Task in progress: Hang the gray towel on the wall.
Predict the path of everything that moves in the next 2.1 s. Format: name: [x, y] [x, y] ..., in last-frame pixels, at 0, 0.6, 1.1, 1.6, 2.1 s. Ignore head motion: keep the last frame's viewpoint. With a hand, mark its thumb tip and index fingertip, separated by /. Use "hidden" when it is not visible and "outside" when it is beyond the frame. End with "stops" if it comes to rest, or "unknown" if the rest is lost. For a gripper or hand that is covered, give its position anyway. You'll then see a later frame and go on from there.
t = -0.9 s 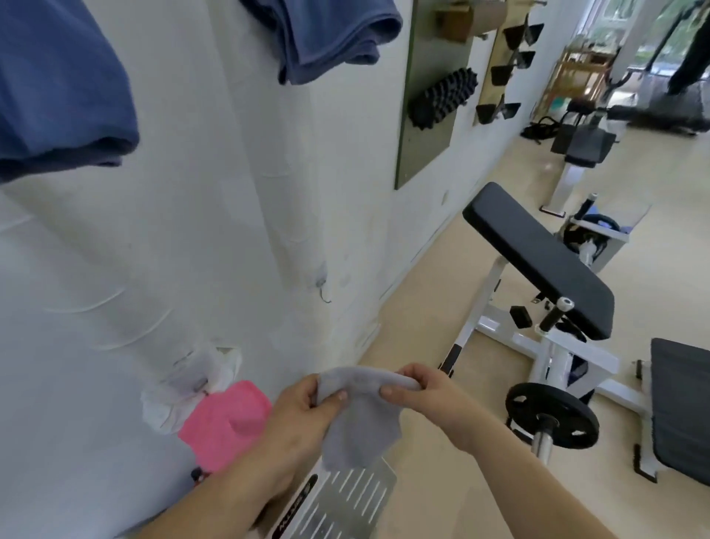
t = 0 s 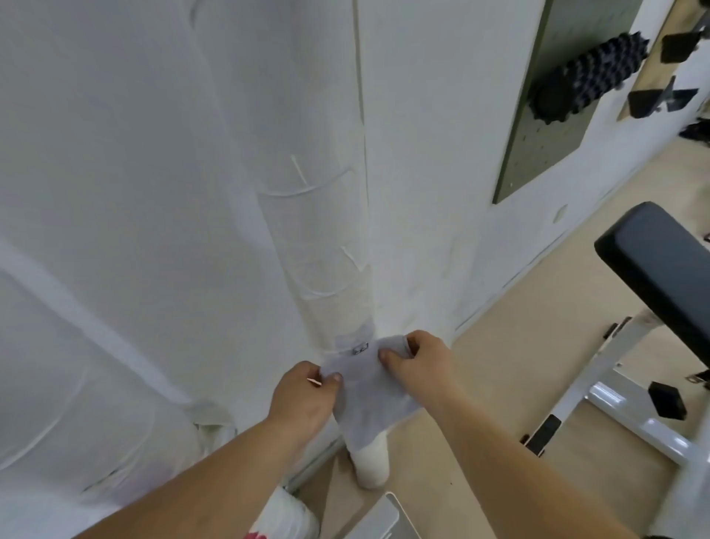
small gray towel: [372, 391] [382, 408] [382, 415] [371, 418] [369, 416]
left hand: [335, 371]/[327, 385] [355, 383]/[360, 375] [361, 379]/[366, 378] [361, 386]/[369, 366] [350, 401]/[362, 370]
right hand: [384, 353]/[401, 361] [380, 380]/[366, 356] [378, 379]/[363, 363] [370, 386]/[355, 371] [377, 383]/[360, 360]

